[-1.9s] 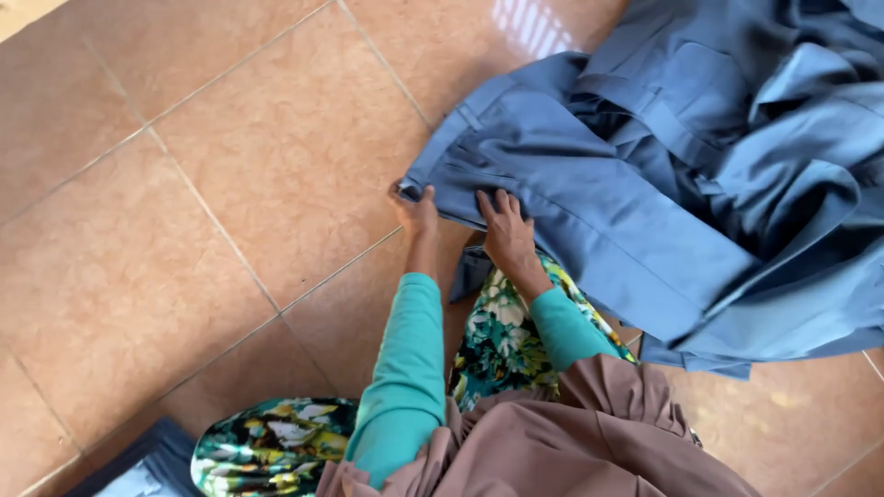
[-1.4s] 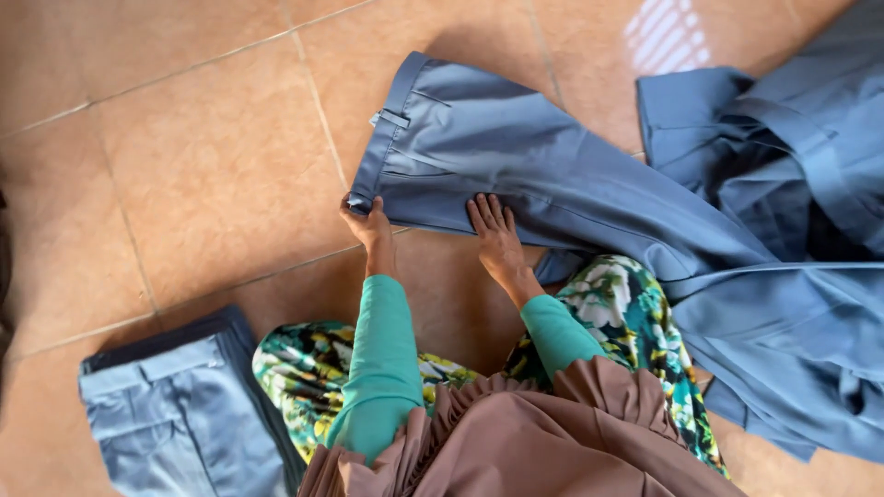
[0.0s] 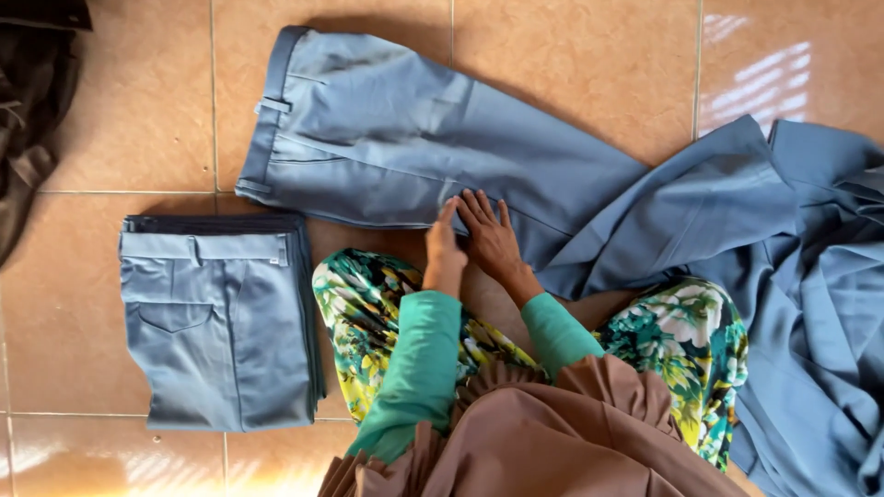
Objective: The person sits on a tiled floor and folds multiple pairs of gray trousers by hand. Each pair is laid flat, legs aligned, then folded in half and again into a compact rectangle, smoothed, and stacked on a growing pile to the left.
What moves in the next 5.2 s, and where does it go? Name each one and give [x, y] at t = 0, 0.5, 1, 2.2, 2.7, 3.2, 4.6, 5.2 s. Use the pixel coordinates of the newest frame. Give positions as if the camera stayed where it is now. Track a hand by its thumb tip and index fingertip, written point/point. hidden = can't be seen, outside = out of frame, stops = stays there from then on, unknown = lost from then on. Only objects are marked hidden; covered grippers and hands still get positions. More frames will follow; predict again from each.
blue-gray trousers: [504, 166] [500, 163] [484, 153] [453, 147] [421, 138] [421, 144] [435, 152] [431, 152]
left hand: [456, 199]/[452, 215] [419, 177]/[436, 169] [492, 193]/[488, 214] [433, 187]/[437, 199] [349, 185]/[354, 198] [528, 184]/[532, 171] [579, 177]/[574, 175] [445, 224]/[451, 217]
right hand: [463, 230]/[455, 197] [553, 254]/[551, 224] [538, 254]/[552, 229] [619, 242]/[596, 206] [606, 237]/[582, 211] [580, 207]/[605, 195] [623, 202]/[632, 192] [596, 238]/[605, 246]

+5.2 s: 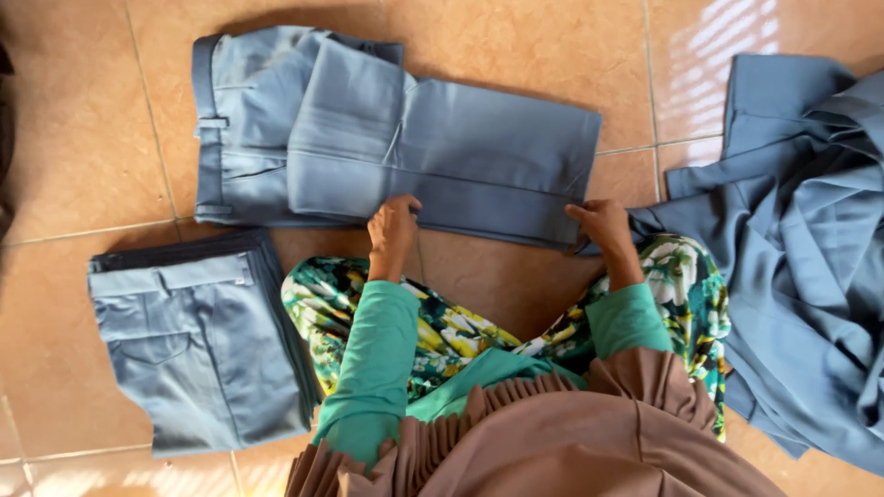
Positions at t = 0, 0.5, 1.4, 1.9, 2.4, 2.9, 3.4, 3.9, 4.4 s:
blue-gray trousers: [387, 145] [389, 145] [392, 147] [396, 145] [407, 146] stops
left hand: [412, 216]/[418, 209] [373, 212]/[373, 211] [369, 209]/[365, 214] [376, 216]/[374, 219] [432, 140]/[435, 120] [453, 157]/[447, 125] [429, 126]/[416, 98] [433, 135]/[412, 109] [443, 153]/[427, 126]
right hand: [565, 207]/[576, 214] [570, 213]/[576, 216] [556, 217]/[570, 226] [574, 186]/[592, 178] [599, 162]/[618, 139] [562, 149]/[581, 120] [560, 125]/[577, 96] [564, 119]/[578, 90] [561, 147]/[582, 118]

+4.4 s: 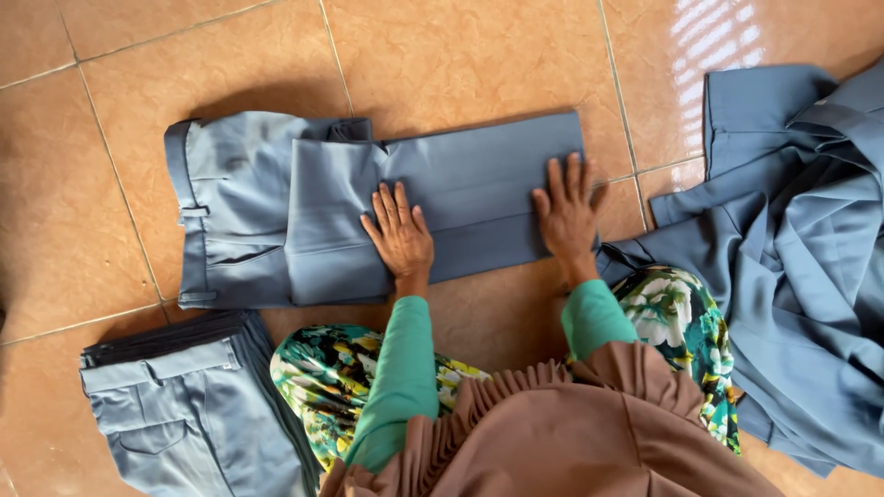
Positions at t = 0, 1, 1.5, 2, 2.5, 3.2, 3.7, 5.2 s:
blue-gray trousers: [376, 210] [376, 210] [376, 210] [381, 206] [443, 230] [397, 198] [391, 194] [391, 204]
left hand: [416, 208]/[397, 183] [437, 161]/[427, 130] [449, 205]/[427, 179] [435, 215]/[410, 196] [546, 212]/[534, 196] [456, 168]/[487, 165] [424, 212]/[401, 197] [451, 167]/[434, 137]
right hand: [535, 191]/[552, 159] [498, 154]/[505, 121] [571, 168]/[588, 139] [555, 198]/[581, 184] [700, 240]/[689, 198] [468, 204]/[478, 180] [516, 192]/[521, 172] [555, 156]/[578, 124]

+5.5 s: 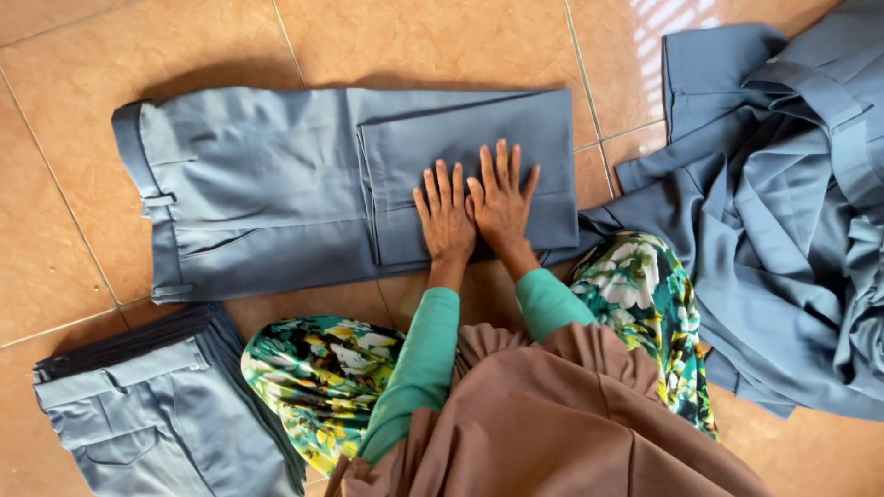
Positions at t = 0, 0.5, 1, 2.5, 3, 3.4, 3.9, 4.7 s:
blue-gray trousers: [356, 191] [356, 191] [356, 191] [429, 204] [438, 207] [429, 178] [428, 190] [420, 193]
left hand: [469, 195]/[457, 165] [429, 207]/[398, 185] [420, 205]/[393, 181] [477, 218]/[454, 199] [497, 204]/[512, 183] [330, 213]/[322, 211] [359, 244]/[358, 232] [349, 202]/[343, 196]
right hand: [469, 178]/[485, 146] [512, 186]/[529, 157] [511, 184]/[524, 154] [615, 215]/[605, 186] [487, 222]/[506, 151] [393, 211]/[417, 149] [333, 209]/[357, 159] [397, 207]/[402, 168]

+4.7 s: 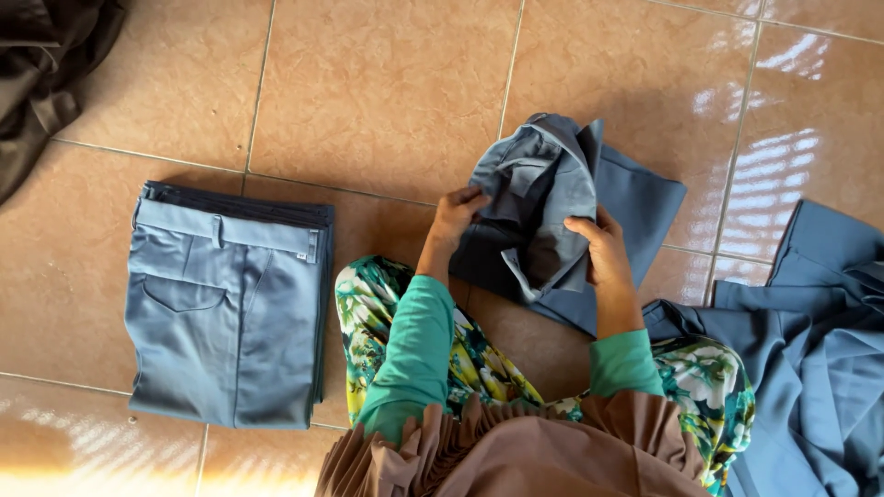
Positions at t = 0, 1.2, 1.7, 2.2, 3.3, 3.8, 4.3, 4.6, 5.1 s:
left hand: [492, 198]/[483, 190] [496, 189]/[477, 194] [486, 206]/[471, 203] [459, 226]/[444, 211] [563, 203]/[572, 173] [575, 179]/[587, 146] [544, 150]/[546, 118] [554, 230]/[561, 201] [568, 269]/[574, 243]
right hand: [560, 221]/[574, 193] [575, 214]/[582, 204] [627, 252]/[635, 238] [622, 255]/[639, 237] [566, 202]/[581, 176] [579, 180]/[600, 154] [638, 178]/[673, 162] [570, 238]/[591, 216] [571, 258]/[591, 234]

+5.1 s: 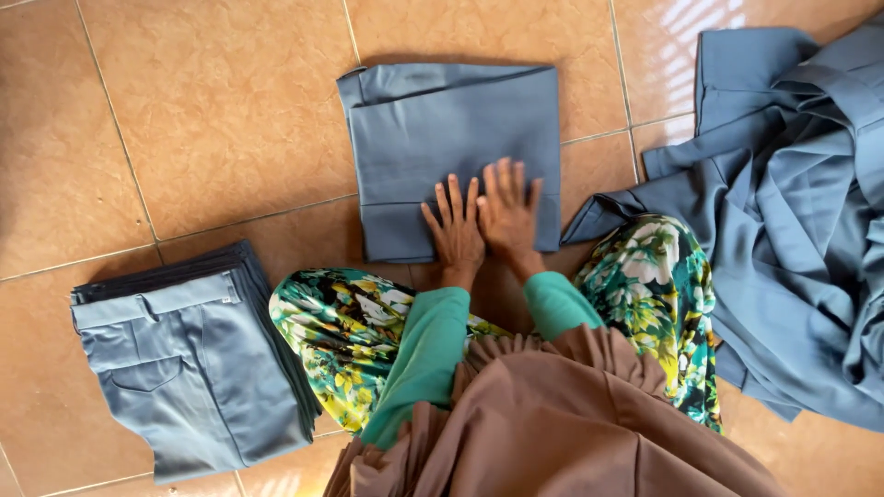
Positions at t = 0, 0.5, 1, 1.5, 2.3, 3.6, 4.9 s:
blue-gray trousers: [456, 162] [456, 162] [462, 168] [383, 227] [446, 159] stops
left hand: [482, 208]/[474, 180] [398, 209]/[368, 190] [411, 224]/[380, 224] [374, 235]/[345, 227] [418, 221]/[425, 214] [432, 158]/[408, 127] [463, 191]/[449, 162]
right hand: [478, 196]/[486, 165] [510, 200]/[519, 168] [485, 272]/[502, 206] [453, 260]/[457, 248] [498, 196]/[500, 195] [493, 163]/[520, 129] [471, 185]/[490, 154]

